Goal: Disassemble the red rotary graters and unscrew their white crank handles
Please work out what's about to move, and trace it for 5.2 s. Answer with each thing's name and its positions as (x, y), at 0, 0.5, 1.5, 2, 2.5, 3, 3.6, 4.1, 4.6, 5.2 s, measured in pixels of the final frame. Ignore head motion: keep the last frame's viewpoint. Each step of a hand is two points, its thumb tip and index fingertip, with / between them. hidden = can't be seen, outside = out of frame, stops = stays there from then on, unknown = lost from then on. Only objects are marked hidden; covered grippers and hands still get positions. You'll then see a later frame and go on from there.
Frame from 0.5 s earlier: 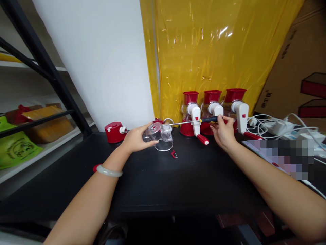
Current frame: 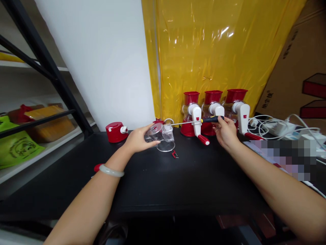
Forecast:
black and yellow screwdriver: (198, 121) (202, 121) (204, 126) (205, 126) (204, 126) (203, 126) (199, 126) stops
clear plastic grater housing: (160, 136) (164, 139) (166, 143) (166, 145) (168, 146) (163, 145) stops
left hand: (140, 145)/(137, 126) (144, 147)/(142, 129) (146, 150)/(143, 134) (146, 153)/(144, 135) (149, 158)/(148, 137) (144, 157)/(145, 136) (140, 156)/(142, 136) stops
right hand: (201, 118)/(205, 120) (210, 116)/(213, 120) (208, 121)/(213, 121) (214, 119)/(213, 121) unknown

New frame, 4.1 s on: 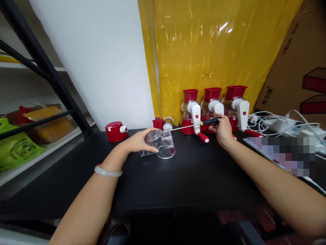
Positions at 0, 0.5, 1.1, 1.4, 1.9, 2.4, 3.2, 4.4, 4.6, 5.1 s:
right hand: (201, 120)/(200, 117) (203, 115)/(200, 117) (204, 118)/(202, 118) (203, 115)/(203, 120) (206, 118)/(206, 120) (204, 115)/(204, 121) (208, 113)/(205, 119) (204, 115)/(205, 118) (204, 117)/(205, 119) (208, 116)/(204, 115)

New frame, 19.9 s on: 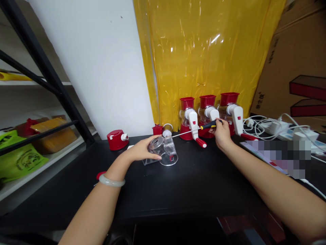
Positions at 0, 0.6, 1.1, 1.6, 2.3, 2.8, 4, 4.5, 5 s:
clear plastic grater housing: (161, 150) (161, 150) (162, 150) (162, 150) (162, 150) (159, 149) hidden (132, 129) (133, 129)

